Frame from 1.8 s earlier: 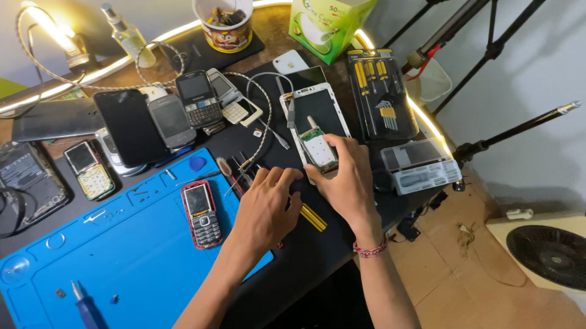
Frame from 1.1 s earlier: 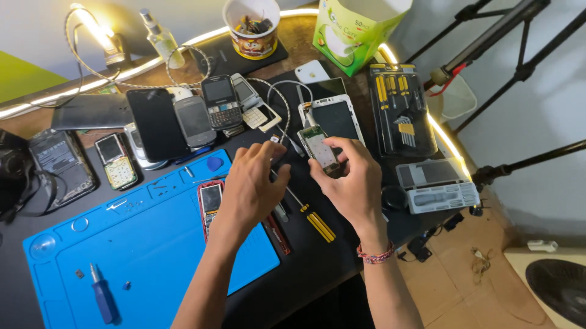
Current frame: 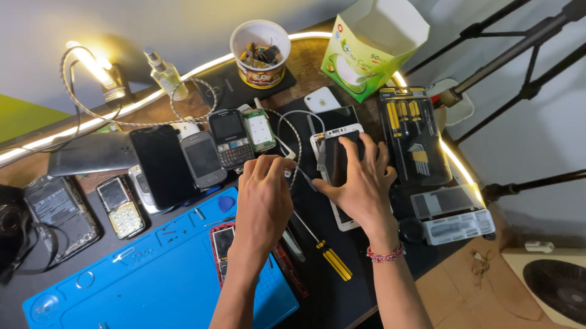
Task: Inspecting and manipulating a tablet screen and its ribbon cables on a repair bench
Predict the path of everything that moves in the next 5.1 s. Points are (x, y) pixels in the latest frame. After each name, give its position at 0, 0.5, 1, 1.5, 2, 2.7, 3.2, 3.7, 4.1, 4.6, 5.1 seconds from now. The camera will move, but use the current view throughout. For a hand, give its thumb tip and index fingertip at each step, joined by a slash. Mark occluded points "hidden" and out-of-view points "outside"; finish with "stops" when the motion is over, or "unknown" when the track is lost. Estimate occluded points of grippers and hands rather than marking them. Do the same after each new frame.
short grey USB cable: (300, 111) (300, 111) (300, 111) (311, 99) (292, 72) (243, 84) (217, 94) (181, 120) stops
white-framed tablet touch glass: (346, 176) (359, 178) (354, 179) (356, 183) (355, 182) (338, 187) (330, 184) (245, 180) (233, 166) (247, 153) (223, 182)
tablet LCD panel with rusty metal back: (340, 143) (340, 143) (340, 143) (340, 143) (340, 143) (318, 152) (316, 147) (228, 149) (209, 150) (200, 152) (151, 176)
left hand: (279, 180)/(292, 171) (299, 182)/(311, 176) (321, 195)/(336, 172) (315, 170)/(323, 165) (264, 161)/(278, 161) (258, 159)/(266, 150) (240, 169)/(234, 150) (218, 166)/(225, 170) (190, 159)/(211, 166) (173, 166)/(188, 162) (115, 207)/(119, 191)
right hand: (317, 185)/(342, 142) (331, 185)/(352, 148) (329, 192)/(345, 155) (328, 194)/(342, 159) (330, 191)/(342, 156) (313, 198)/(323, 162) (306, 193)/(320, 156) (225, 197)/(223, 152) (218, 189)/(215, 141) (225, 174)/(233, 115) (208, 206)/(202, 142)

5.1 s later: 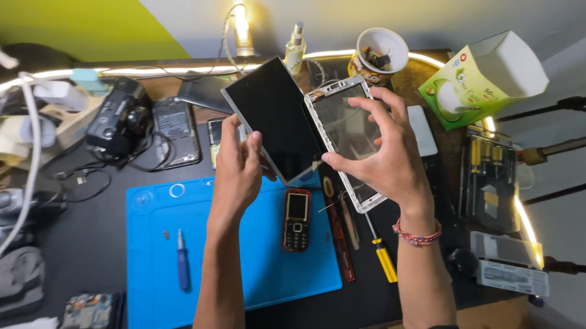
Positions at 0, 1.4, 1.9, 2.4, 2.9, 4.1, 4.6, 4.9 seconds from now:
white-framed tablet touch glass: (353, 144) (221, 253) (221, 253) (221, 253) (221, 253) (221, 253) (230, 244) (212, 247)
tablet LCD panel with rusty metal back: (277, 121) (191, 182) (198, 181) (204, 194) (239, 228) (281, 186) (277, 190) (271, 204)
left hand: (257, 131)/(256, 121) (173, 195)/(177, 180) (181, 203)/(182, 181) (193, 212)/(186, 203) (203, 230)/(216, 241) (191, 206)/(181, 184) (193, 203)/(195, 203) (180, 200)/(189, 198)
right hand: (326, 161)/(349, 105) (249, 220)/(250, 204) (268, 199)/(259, 190) (270, 193)/(257, 184) (281, 209)/(269, 189) (304, 187)/(324, 147) (298, 191)/(311, 152) (292, 195)/(296, 159)

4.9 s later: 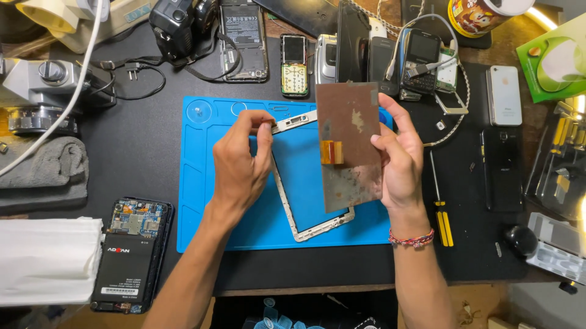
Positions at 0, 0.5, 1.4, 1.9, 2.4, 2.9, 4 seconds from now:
white-framed tablet touch glass: (309, 175) (298, 166) (398, 155) (411, 143) (420, 147) (435, 156) (305, 150)
tablet LCD panel with rusty metal back: (351, 146) (335, 164) (387, 146) (397, 137) (407, 139) (415, 145) (352, 142)
left hand: (264, 121)/(272, 122) (243, 108)/(249, 107) (313, 179)/(329, 135) (322, 177)/(335, 151) (322, 178)/(335, 155) (322, 184)/(339, 162) (285, 131)/(298, 105)
right hand: (375, 139)/(383, 101) (359, 149)/(352, 114) (387, 131)/(339, 113) (372, 132)/(337, 107) (379, 130)/(344, 102) (389, 132)/(353, 107) (383, 131)/(391, 96)

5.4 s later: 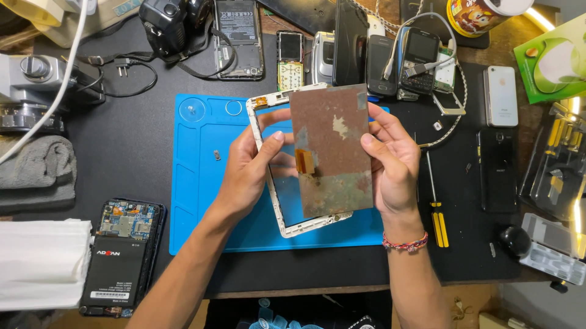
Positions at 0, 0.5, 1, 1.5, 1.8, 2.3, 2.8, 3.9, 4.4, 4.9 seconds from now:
tablet LCD panel with rusty metal back: (332, 151) (327, 152) (326, 151) (324, 152) (321, 150) (319, 148) (312, 146) (304, 159) (302, 157) (299, 156)
left hand: (277, 134)/(289, 111) (278, 134)/(288, 112) (277, 135)/(286, 112) (275, 135)/(283, 114) (275, 132)/(283, 111) (270, 132)/(276, 113) (265, 128)/(274, 110) (255, 127)/(270, 140) (266, 134)/(272, 144) (274, 135)/(280, 127)
right hand: (365, 137)/(367, 106) (359, 137)/(363, 112) (358, 137)/(364, 115) (355, 140)/(360, 117) (354, 140)/(356, 114) (348, 151)/(353, 111) (348, 154)/(353, 117) (340, 161)/(341, 128) stops

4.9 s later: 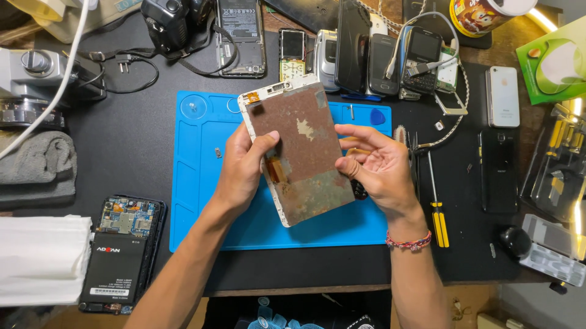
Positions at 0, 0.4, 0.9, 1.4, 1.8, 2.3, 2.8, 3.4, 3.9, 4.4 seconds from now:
white-framed tablet touch glass: (296, 150) (295, 146) (293, 144) (287, 145) (275, 136) (273, 139) (263, 141) (270, 145) (266, 143) (291, 167)
tablet LCD panel with rusty metal back: (300, 154) (298, 149) (295, 148) (289, 147) (276, 137) (274, 137) (265, 140) (272, 145) (268, 143) (293, 170)
left hand: (275, 132)/(281, 124) (284, 131)/(285, 119) (281, 130)/(283, 122) (274, 126)/(270, 124) (258, 112)/(249, 115) (255, 111)/(246, 114) (236, 115)/(234, 105) (248, 120)/(243, 102) (246, 122)/(241, 103) (279, 141)/(281, 110)
right hand: (337, 159)/(342, 128) (325, 156)/(335, 127) (324, 154)/(335, 128) (322, 156)/(335, 140) (326, 162)/(324, 133) (319, 170)/(322, 143) (329, 183)/(318, 153) (325, 187)/(314, 182) (315, 184)/(319, 185) (327, 163)/(332, 179)

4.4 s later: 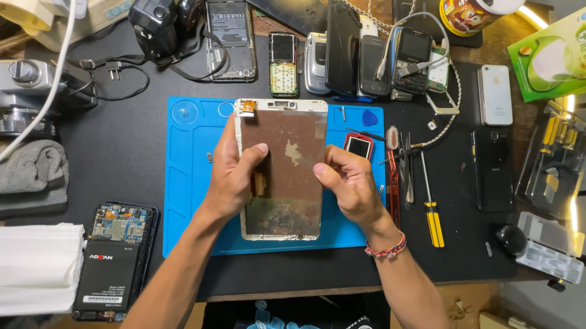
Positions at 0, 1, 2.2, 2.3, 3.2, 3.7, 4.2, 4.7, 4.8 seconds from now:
white-framed tablet touch glass: (281, 170) (293, 173) (288, 199) (286, 203) (287, 211) (286, 196) (292, 191) (274, 150) (274, 153)
tablet LCD panel with rusty metal back: (283, 173) (294, 176) (288, 201) (286, 205) (287, 213) (286, 198) (292, 193) (275, 152) (275, 155)
left hand: (267, 145)/(269, 114) (280, 145)/(287, 124) (280, 161)/(298, 134) (280, 165)/(300, 136) (281, 176)/(305, 152) (274, 162)/(294, 130) (276, 161)/(291, 129) (251, 130)/(248, 103) (252, 133)/(252, 106)
right hand: (318, 166)/(323, 181) (341, 132)/(333, 150) (353, 142)/(329, 149) (354, 147)/(327, 150) (358, 158)/(342, 173) (328, 174)/(323, 183) (332, 169)/(335, 184) (323, 152)/(311, 152) (324, 158)/(315, 160)

